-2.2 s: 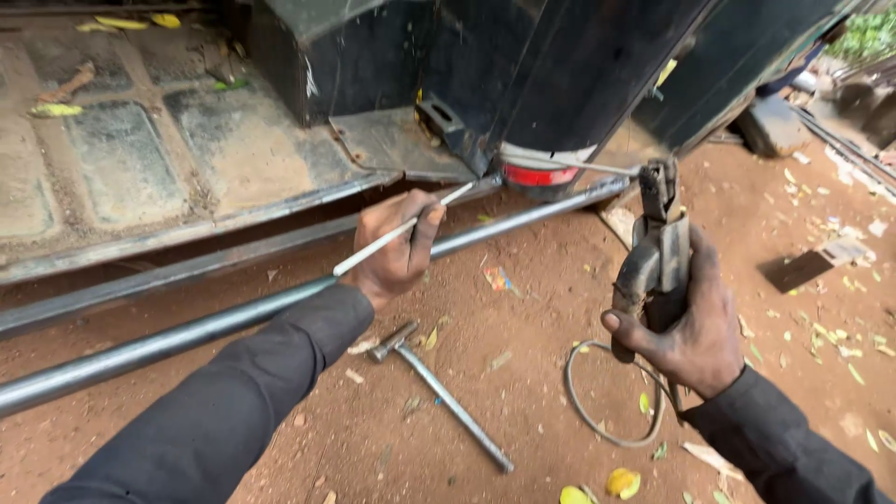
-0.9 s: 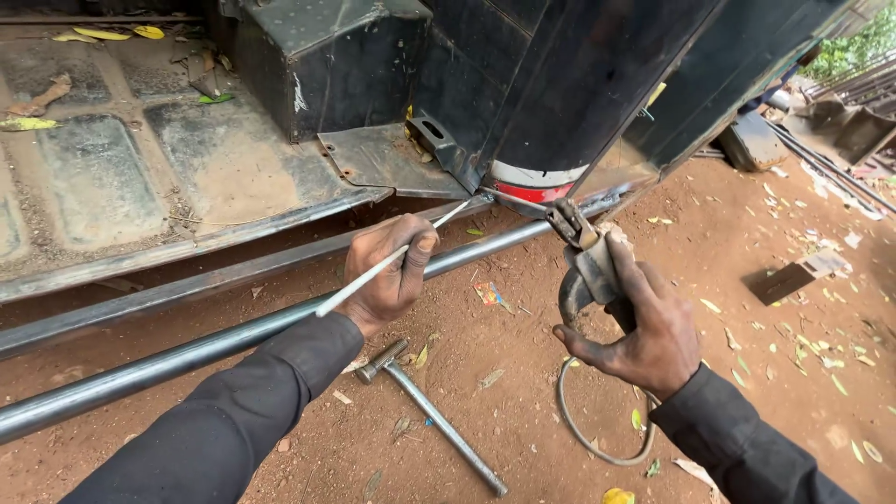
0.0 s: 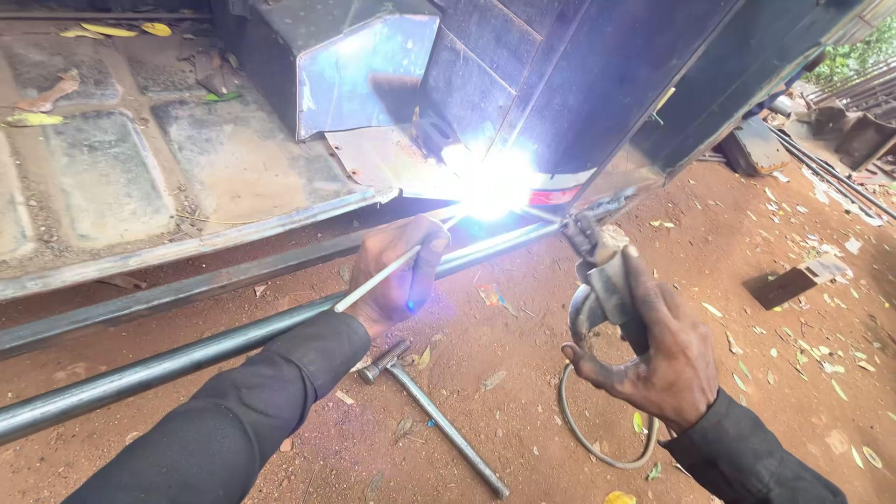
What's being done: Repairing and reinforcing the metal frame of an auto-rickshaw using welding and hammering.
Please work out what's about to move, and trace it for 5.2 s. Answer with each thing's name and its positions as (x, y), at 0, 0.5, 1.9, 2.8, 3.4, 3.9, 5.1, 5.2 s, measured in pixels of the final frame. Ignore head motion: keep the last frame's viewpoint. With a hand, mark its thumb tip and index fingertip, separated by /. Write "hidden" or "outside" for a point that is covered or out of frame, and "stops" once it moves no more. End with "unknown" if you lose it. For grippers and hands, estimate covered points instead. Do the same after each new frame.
welding electrode holder: (612, 284) (604, 287) (555, 312) stops
right hand: (569, 356)/(629, 248) (565, 354)/(621, 251) (558, 376)/(558, 291) (557, 374)/(563, 295) (555, 372)/(554, 284) (554, 373)/(559, 296) (559, 374)/(557, 293) (558, 375)/(554, 291)

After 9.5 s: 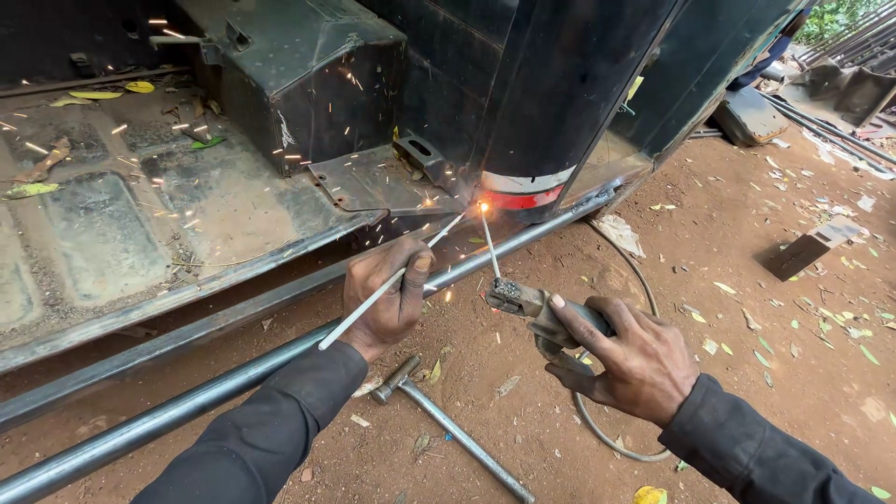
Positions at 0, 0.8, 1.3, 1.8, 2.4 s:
right hand: (558, 375)/(554, 295) (553, 370)/(547, 287) (543, 366)/(542, 281) (548, 367)/(542, 283) (552, 369)/(553, 285)

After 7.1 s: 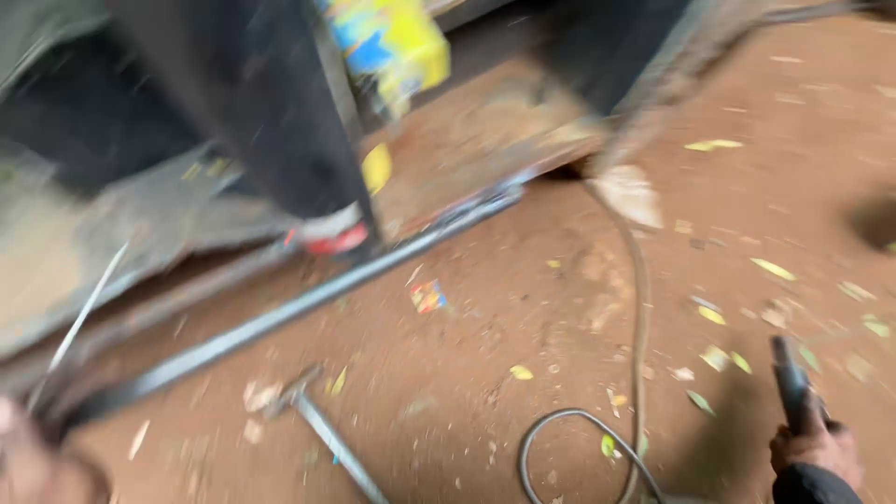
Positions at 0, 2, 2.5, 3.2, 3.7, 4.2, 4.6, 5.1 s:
welding electrode holder: (792, 389) (789, 351) stops
long white welding rod: (81, 319) (451, 356) stops
metal-handled hammer: (333, 442) (333, 442) (477, 367) (670, 264) (741, 324) (848, 293) (764, 300) (651, 255)

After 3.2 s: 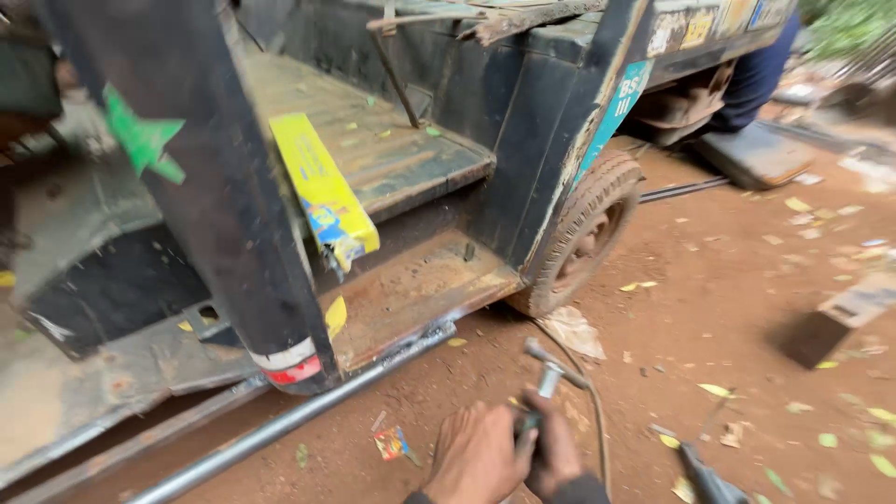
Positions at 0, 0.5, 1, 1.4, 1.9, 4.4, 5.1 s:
metal-handled hammer: (540, 399) (629, 452) (690, 414) (636, 427) (545, 394) (547, 331) (562, 281)
left hand: (522, 435)/(507, 427) (541, 277)/(533, 282) (515, 271)/(506, 276) (530, 274)/(528, 274) (597, 202)/(541, 140) (374, 176)/(361, 174) (462, 188)/(428, 158)
right hand: (527, 395)/(514, 403) (634, 423)/(630, 431) (686, 387)/(676, 397) (651, 390)/(631, 395) (574, 350)/(556, 351) (566, 361)/(575, 359) (578, 296)/(577, 306)

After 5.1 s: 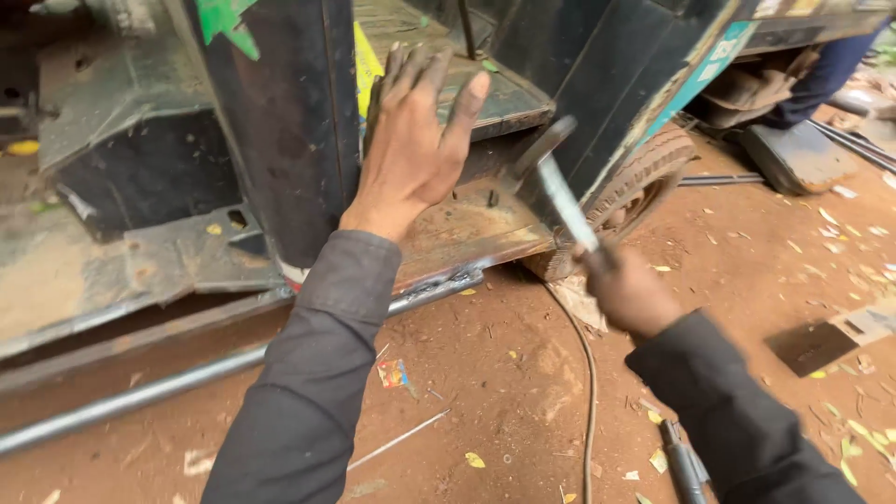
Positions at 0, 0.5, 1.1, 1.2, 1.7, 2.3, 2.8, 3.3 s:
metal-handled hammer: (577, 224) (568, 222) (633, 172) (607, 221) (690, 148) (594, 235) (632, 322) (496, 355)
left hand: (483, 86)/(446, 51) (486, 89)/(447, 69) (486, 93)/(444, 71) (487, 93)/(441, 70) (479, 98)/(430, 72) (470, 94)/(410, 51) (472, 104)/(409, 62) (465, 99)/(435, 59)
right hand: (587, 247)/(583, 259) (570, 251)/(581, 256) (624, 203)/(624, 215) (604, 249)/(615, 250) (700, 208)/(691, 213) (602, 274)/(608, 271) (629, 315)/(595, 337) (501, 352)/(483, 371)

